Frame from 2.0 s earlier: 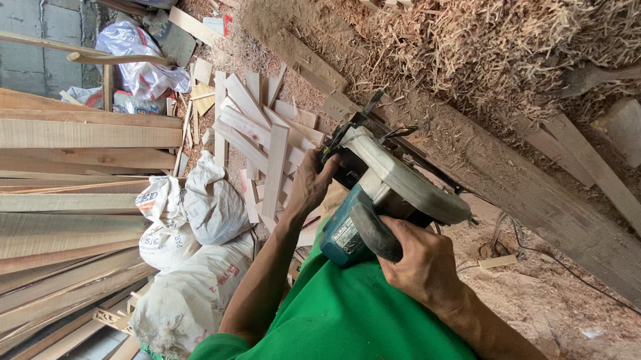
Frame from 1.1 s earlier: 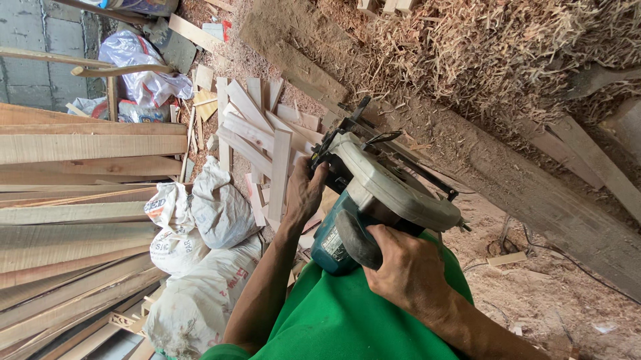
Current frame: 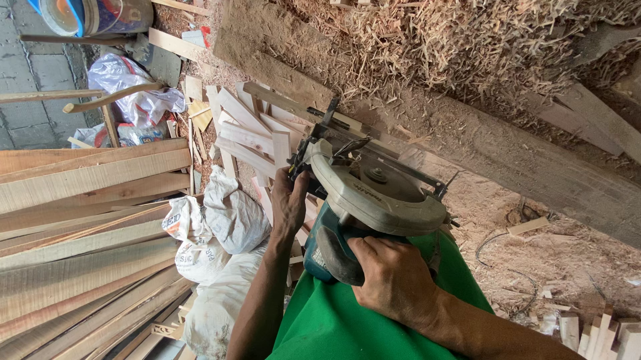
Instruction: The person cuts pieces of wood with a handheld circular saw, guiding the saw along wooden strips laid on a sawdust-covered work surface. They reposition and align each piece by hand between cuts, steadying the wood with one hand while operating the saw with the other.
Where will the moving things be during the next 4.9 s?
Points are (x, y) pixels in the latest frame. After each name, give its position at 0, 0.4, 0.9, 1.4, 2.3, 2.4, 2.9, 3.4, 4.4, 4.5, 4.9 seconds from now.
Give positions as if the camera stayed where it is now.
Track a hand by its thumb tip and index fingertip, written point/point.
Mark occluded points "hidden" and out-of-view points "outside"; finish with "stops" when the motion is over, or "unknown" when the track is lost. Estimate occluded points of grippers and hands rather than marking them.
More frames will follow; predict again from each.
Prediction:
teal and grey circular saw with edge guide: (363, 200) (361, 199) (358, 198) (376, 195) (355, 200) (349, 201) (342, 206) (340, 207) (343, 208) (341, 207) (334, 202)
left hand: (303, 175)/(301, 171) (301, 174)/(298, 171) (299, 171)/(296, 168) (315, 166)/(310, 166) (293, 166)/(297, 169) (288, 167)/(291, 172) (279, 170)/(284, 175) (279, 169)/(283, 173) (280, 170)/(283, 173) (278, 170)/(281, 171) (271, 164)/(274, 167)
right hand: (353, 279)/(352, 241) (350, 279)/(350, 239) (351, 271)/(348, 238) (369, 275)/(368, 237) (344, 277)/(341, 240) (338, 274)/(332, 239) (330, 286)/(325, 251) (325, 292)/(322, 252) (332, 288)/(324, 249) (331, 289)/(323, 248) (318, 280)/(313, 242)

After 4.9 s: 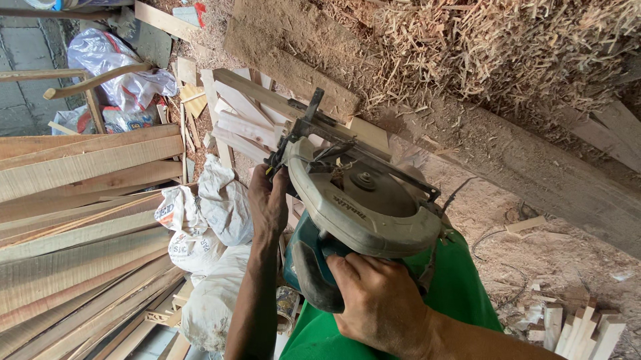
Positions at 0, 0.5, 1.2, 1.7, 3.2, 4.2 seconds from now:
teal and grey circular saw with edge guide: (351, 213) (298, 184) (323, 220) (404, 204) (351, 213) (336, 209)
left hand: (281, 169)/(284, 170) (223, 153)/(228, 151) (243, 197)/(242, 190) (339, 166)/(337, 164) (284, 177)/(285, 176) (270, 171)/(272, 170)
right hand: (337, 298)/(333, 259) (300, 265)/(285, 231) (339, 324)/(327, 280) (406, 280)/(406, 249) (354, 290)/(346, 264) (341, 286)/(331, 258)

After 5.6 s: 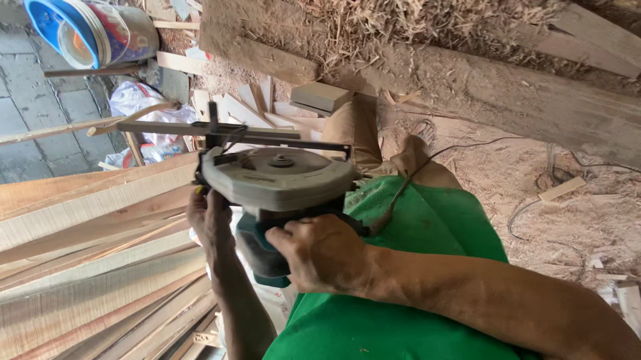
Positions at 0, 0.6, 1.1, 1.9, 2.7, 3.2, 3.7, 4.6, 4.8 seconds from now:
teal and grey circular saw with edge guide: (277, 190) (492, 159) (508, 171) (512, 165) (390, 169) (381, 173) (369, 178) (346, 189) (345, 188)
pale wooden board with slotted end: (322, 98) (331, 93) (346, 138) (337, 104) (325, 91) stops
left hand: (216, 185)/(218, 186) (329, 62)/(330, 66) (333, 130)/(342, 115) (308, 102)/(318, 87) (293, 120)/(270, 106) (323, 147)/(325, 150) (304, 157)/(308, 157) (287, 162)/(292, 158) (285, 162)/(291, 160)
right hand: (294, 274)/(283, 245) (471, 218)/(484, 198) (491, 224)/(506, 207) (485, 217)/(501, 201) (394, 235)/(388, 202) (380, 240)/(372, 203) (353, 255)/(348, 219) (338, 256)/(335, 235) (335, 259)/(333, 237)

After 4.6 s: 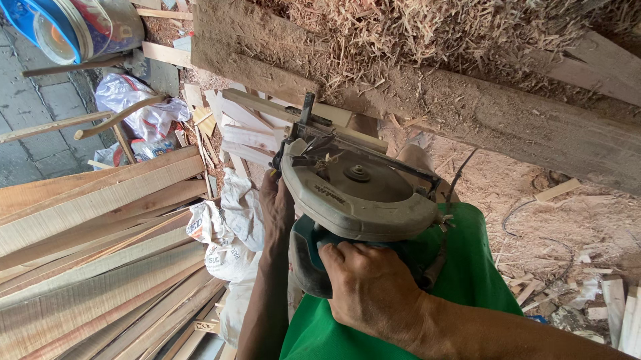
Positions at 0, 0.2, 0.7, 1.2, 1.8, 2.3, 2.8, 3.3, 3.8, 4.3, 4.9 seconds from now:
teal and grey circular saw with edge guide: (346, 205) (344, 205) (339, 205) (333, 205) (327, 205) (325, 203) (320, 201) (314, 199) (295, 190) (224, 216) (360, 196)
left hand: (284, 174)/(290, 168) (282, 173)/(289, 170) (279, 173)/(284, 169) (274, 172)/(278, 167) (267, 169)/(272, 166) (266, 169)/(271, 164) (262, 168)/(266, 162) (255, 167)/(260, 161) (237, 161)/(241, 158) (152, 220)/(153, 211) (286, 169)/(287, 163)
right hand: (339, 281)/(335, 260) (336, 284)/(333, 262) (330, 281)/(327, 261) (325, 284)/(320, 259) (322, 283)/(315, 259) (319, 283)/(310, 254) (313, 279)/(305, 251) (309, 274)/(300, 251) (288, 259)/(283, 244) (262, 289)/(236, 267) (372, 291)/(358, 248)

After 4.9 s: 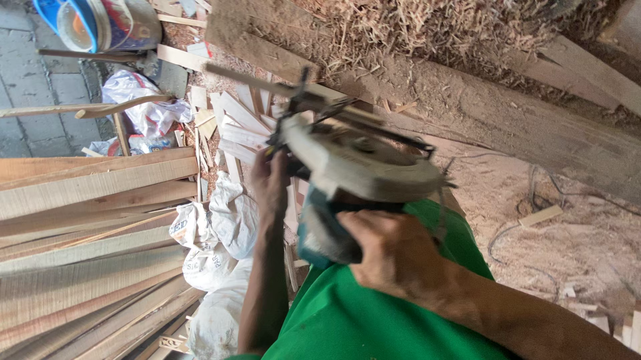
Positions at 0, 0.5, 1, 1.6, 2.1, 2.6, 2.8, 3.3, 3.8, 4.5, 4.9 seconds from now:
teal and grey circular saw with edge guide: (349, 178) (374, 165) (356, 177) (321, 179) (314, 180) (311, 179) (309, 179) (302, 176) (277, 165) (287, 154) (517, 153)
left hand: (280, 152)/(281, 149) (314, 143)/(317, 140) (293, 151)/(297, 150) (266, 152)/(272, 148) (258, 153)/(263, 153) (255, 153)/(261, 152) (254, 153)/(259, 153) (248, 151)/(251, 148) (229, 144)/(234, 141) (206, 147)/(214, 137) (313, 81)/(356, 89)
right hand: (353, 263)/(343, 217) (369, 235)/(368, 196) (344, 245)/(345, 221) (318, 233)/(318, 223) (307, 235)/(307, 219) (307, 236)/(303, 219) (304, 235)/(299, 217) (296, 231)/(290, 210) (258, 214)/(261, 202) (298, 231)/(280, 191) (504, 213)/(523, 199)

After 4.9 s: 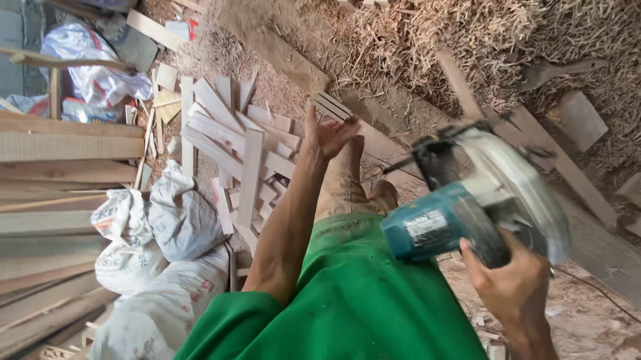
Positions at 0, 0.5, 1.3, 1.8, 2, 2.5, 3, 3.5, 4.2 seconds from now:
teal and grey circular saw with edge guide: (481, 192) (500, 218) (483, 213) (481, 225) (483, 226) (482, 219) (458, 191) (361, 180) (350, 190)
pale wooden board with slotted end: (333, 108) (309, 137) (198, 119) (323, 109) (333, 112) (334, 111) (328, 108) (329, 100) (329, 100)
left hand: (309, 91)/(343, 110) (320, 162)/(318, 143) (248, 113)/(220, 84) (351, 113)/(305, 90) (353, 114)/(310, 92) (356, 118)/(318, 93) (344, 122)/(307, 95) (309, 152)/(305, 152) (292, 156)/(292, 159)
right hand: (465, 240)/(479, 231) (490, 260)/(504, 261) (476, 256)/(489, 252) (464, 265)/(478, 262) (464, 268)/(476, 265) (461, 266)/(474, 260) (438, 243)/(449, 223) (355, 245)/(357, 209) (333, 256)/(337, 219)

